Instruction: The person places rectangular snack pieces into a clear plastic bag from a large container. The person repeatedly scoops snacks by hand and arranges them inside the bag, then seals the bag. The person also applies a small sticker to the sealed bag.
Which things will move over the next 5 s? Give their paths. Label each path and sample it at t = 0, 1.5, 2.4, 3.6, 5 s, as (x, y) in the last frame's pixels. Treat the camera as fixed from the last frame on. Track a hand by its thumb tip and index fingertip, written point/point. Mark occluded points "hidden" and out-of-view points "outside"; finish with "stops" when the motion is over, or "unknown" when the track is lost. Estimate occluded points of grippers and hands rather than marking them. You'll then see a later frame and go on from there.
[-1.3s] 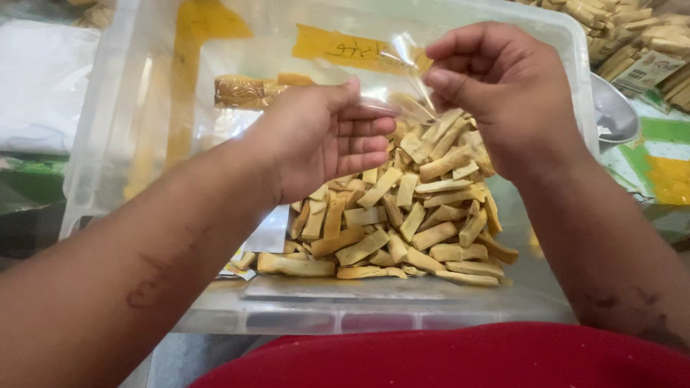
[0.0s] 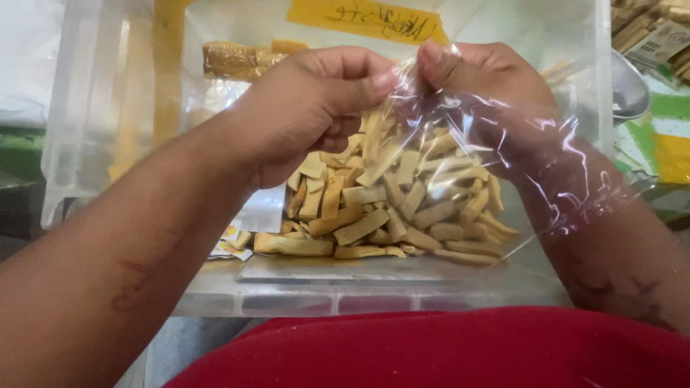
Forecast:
clear plastic bag: (501, 156) (458, 38) (317, 80) (328, 70) (334, 79)
left hand: (392, 78)/(396, 93) (406, 104)/(418, 114) (291, 48)/(309, 50) (281, 23)/(305, 44) (300, 36)/(335, 51)
right hand: (431, 52)/(414, 99) outside (377, 129)/(375, 102) (443, 95)/(443, 85) (470, 133)/(463, 118)

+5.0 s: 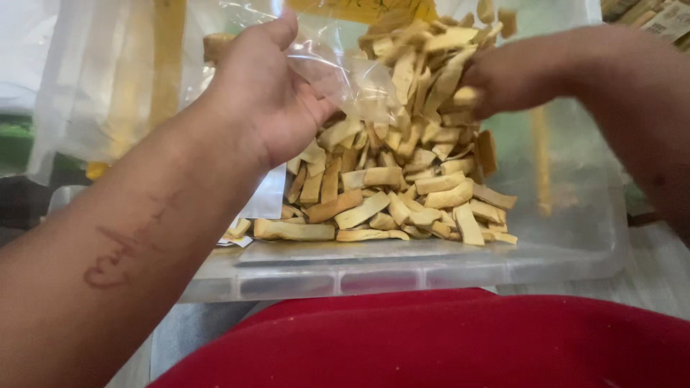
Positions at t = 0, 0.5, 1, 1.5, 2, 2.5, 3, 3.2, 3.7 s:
clear plastic bag: (326, 63) (316, 61) (309, 68) (309, 67) (312, 66) (313, 71) (311, 70) (314, 70) (319, 78)
small bunch of rectangular snack pieces: (467, 97) (463, 29) (396, 83) (426, 121) (390, 77) (407, 82) (395, 114) (387, 110) (378, 106)
left hand: (287, 16)/(326, 33) (273, 22)/(310, 36) (281, 36)/(295, 41) (279, 37)/(287, 37) (277, 29)/(297, 39) (282, 35)/(294, 43) (279, 36)/(295, 51) (280, 34)/(299, 49) (286, 40)/(302, 55)
right hand: (468, 118)/(462, 103) (451, 61)/(470, 42) (401, 116)/(424, 84) (427, 133)/(416, 120) (397, 107)/(407, 88) (407, 90)/(422, 91) (388, 115)/(409, 100) (375, 100)/(401, 87) (371, 93)/(381, 105)

